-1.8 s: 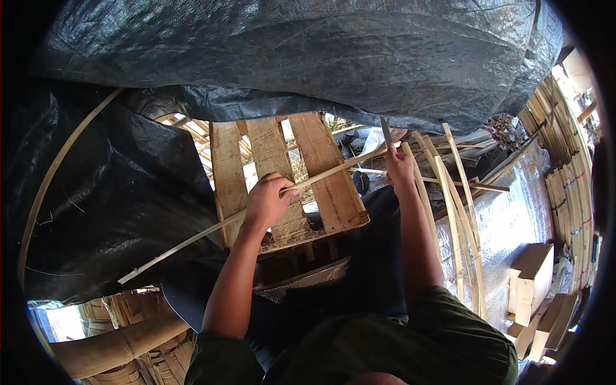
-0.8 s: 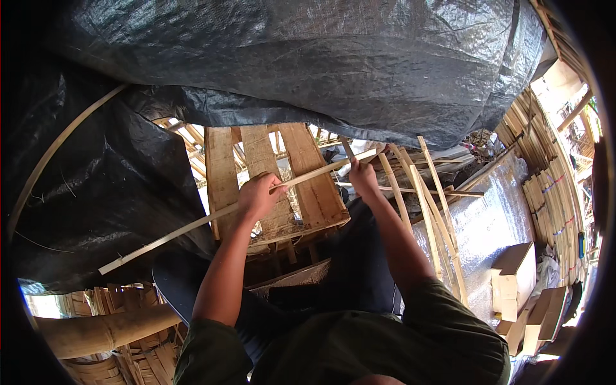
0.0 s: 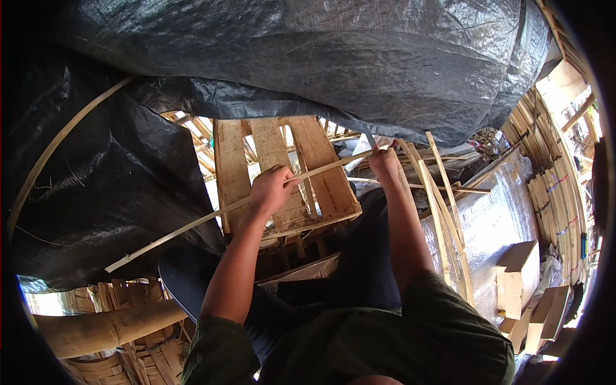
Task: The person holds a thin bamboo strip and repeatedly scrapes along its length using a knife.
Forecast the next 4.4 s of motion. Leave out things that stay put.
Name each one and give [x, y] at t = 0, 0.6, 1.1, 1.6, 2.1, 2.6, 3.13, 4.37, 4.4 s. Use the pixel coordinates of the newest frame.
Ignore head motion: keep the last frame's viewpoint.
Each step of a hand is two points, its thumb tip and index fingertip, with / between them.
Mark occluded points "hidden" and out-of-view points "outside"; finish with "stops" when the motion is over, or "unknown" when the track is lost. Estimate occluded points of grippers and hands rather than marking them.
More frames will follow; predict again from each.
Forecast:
knife with pink handle: [373, 147] [373, 148] [359, 150] [348, 155] [373, 144] [366, 149] [351, 154] [377, 147] [370, 152]
right hand: [369, 146]/[370, 156] [370, 151]/[367, 163] [361, 153]/[361, 165] [355, 154]/[356, 164] [369, 148]/[368, 160] [364, 152]/[364, 164] [357, 153]/[357, 162] [376, 145]/[376, 159] [370, 149]/[369, 160]

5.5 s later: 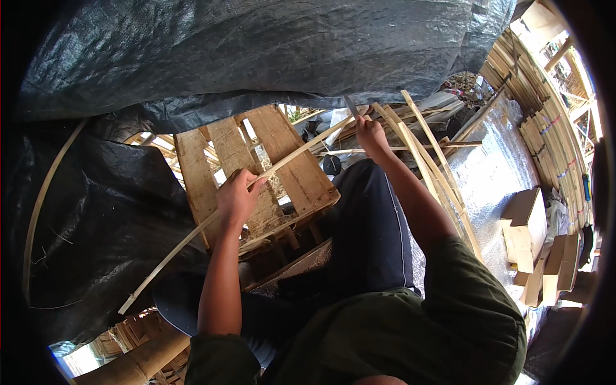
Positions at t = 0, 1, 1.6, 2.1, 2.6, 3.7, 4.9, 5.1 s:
knife with pink handle: [355, 113] [364, 109] [376, 113] [368, 113] [382, 106] [362, 117] stops
right hand: [359, 117]/[358, 127] [358, 111]/[356, 128] [379, 112]/[373, 127] [359, 119]/[353, 131] [372, 114]/[367, 126] [363, 116]/[358, 131] [359, 116]/[354, 130] [363, 117]/[363, 129]

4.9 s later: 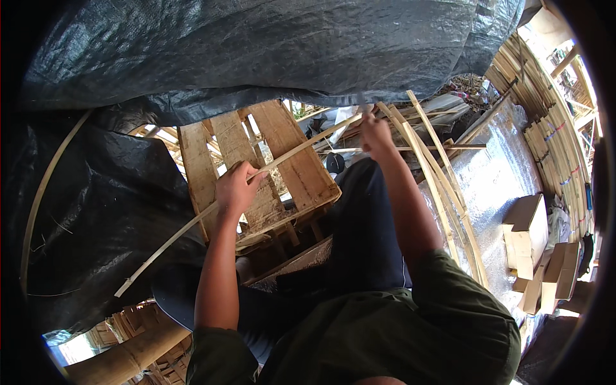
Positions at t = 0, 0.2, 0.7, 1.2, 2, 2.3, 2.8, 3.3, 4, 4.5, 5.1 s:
knife with pink handle: [365, 111] [366, 111] [367, 113] [362, 115] [317, 138] [352, 121] [355, 116] [365, 112] [338, 126] [342, 128] [356, 122]
right hand: [364, 114]/[360, 128] [369, 115]/[368, 128] [372, 114]/[369, 127] [367, 116]/[367, 129] [323, 142]/[329, 156] [348, 130]/[348, 140] [358, 123]/[355, 138] [359, 118]/[362, 128] [344, 131]/[345, 139] [349, 125]/[350, 141] [350, 126]/[355, 138]

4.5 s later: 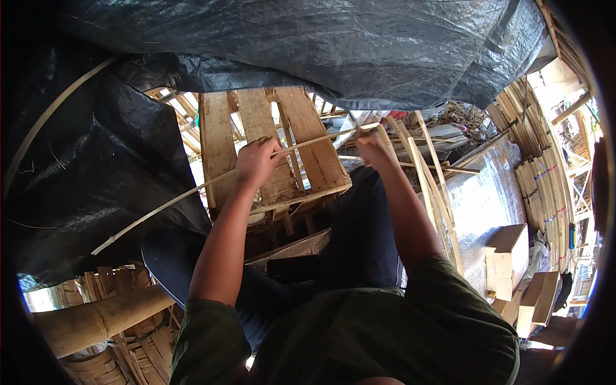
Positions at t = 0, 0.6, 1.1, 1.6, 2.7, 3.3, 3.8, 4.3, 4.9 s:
thin bamboo strip: [272, 154] [275, 153] [275, 151] [268, 153] [258, 163] [273, 155] [271, 152] [276, 151] [267, 154]
knife with pink handle: [357, 128] [371, 125] [355, 128] [323, 132] [372, 108] [360, 115] [366, 112] [356, 116] [354, 117]
left hand: [288, 153]/[276, 150] [292, 151]/[279, 150] [290, 152]/[276, 149] [283, 152]/[270, 150] [263, 167]/[259, 164] [280, 157]/[277, 155] [276, 154]/[272, 154] [282, 151]/[275, 152] [281, 152]/[276, 151]
right hand: [364, 127]/[362, 142] [365, 127]/[367, 139] [356, 132]/[356, 144] [333, 144]/[334, 146] [360, 113]/[364, 123] [365, 121]/[366, 128] [366, 118]/[360, 131] stops

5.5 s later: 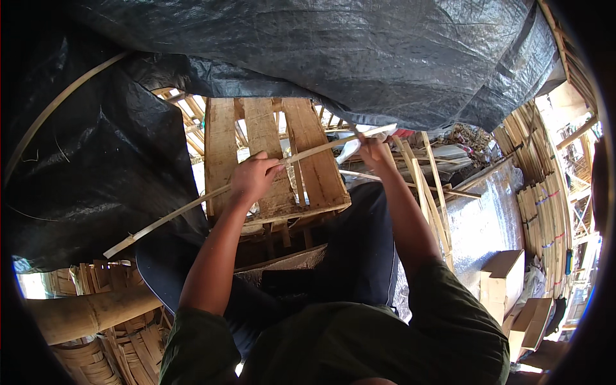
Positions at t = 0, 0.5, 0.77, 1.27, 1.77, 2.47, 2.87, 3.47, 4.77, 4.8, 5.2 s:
thin bamboo strip: [273, 166] [281, 165] [280, 165] [278, 164] [288, 161] [270, 167] [277, 163] stops
knife with pink handle: [359, 136] [364, 139] [369, 139] [359, 144] [365, 143] [323, 159] [348, 144] [337, 149] [299, 147] [299, 148] [306, 135]
left hand: [280, 169]/[275, 167] [292, 167]/[287, 162] [287, 167]/[283, 163] [286, 167]/[283, 162] [297, 164]/[293, 161] [279, 167]/[276, 164] [288, 163]/[286, 160] stops
right hand: [359, 139]/[361, 148] [368, 141]/[375, 142] [369, 139]/[371, 148] [358, 143]/[360, 146] [364, 151]/[372, 148] [330, 168]/[329, 162] [353, 147]/[361, 154] [340, 155]/[343, 162] [303, 158]/[306, 154] [302, 157]/[305, 153] [301, 149]/[307, 149]

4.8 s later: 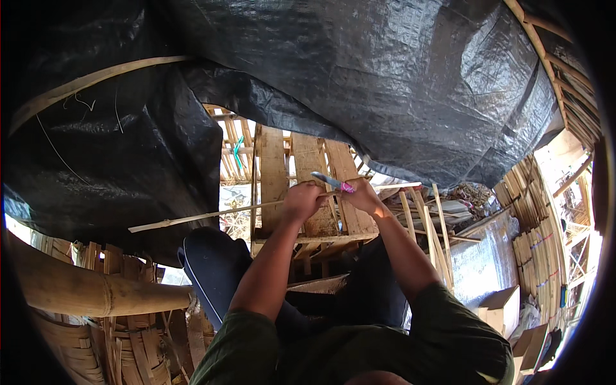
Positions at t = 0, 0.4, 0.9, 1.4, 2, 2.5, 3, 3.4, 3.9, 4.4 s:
thin bamboo strip: [316, 195] [313, 196] [313, 195] [314, 195] [299, 201] [285, 203] [296, 200] [301, 201] stops
knife with pink handle: [337, 184] [342, 174] [388, 173] [394, 181] [379, 188] [371, 182] [384, 189] [377, 187] [387, 182] [383, 182]
left hand: [327, 197]/[322, 193] [325, 197]/[321, 194] [324, 197]/[318, 194] [320, 197]/[313, 192] [293, 217]/[290, 203] [323, 206]/[324, 192] [327, 200]/[322, 198] stops
right hand: [338, 192]/[341, 189] [336, 185]/[341, 187] [383, 177]/[384, 182] [389, 184]/[403, 177] [373, 192]/[380, 191] [367, 188]/[375, 188] [384, 192]/[382, 196] [381, 185]/[379, 194] [388, 183]/[388, 193] [384, 183]/[385, 192]

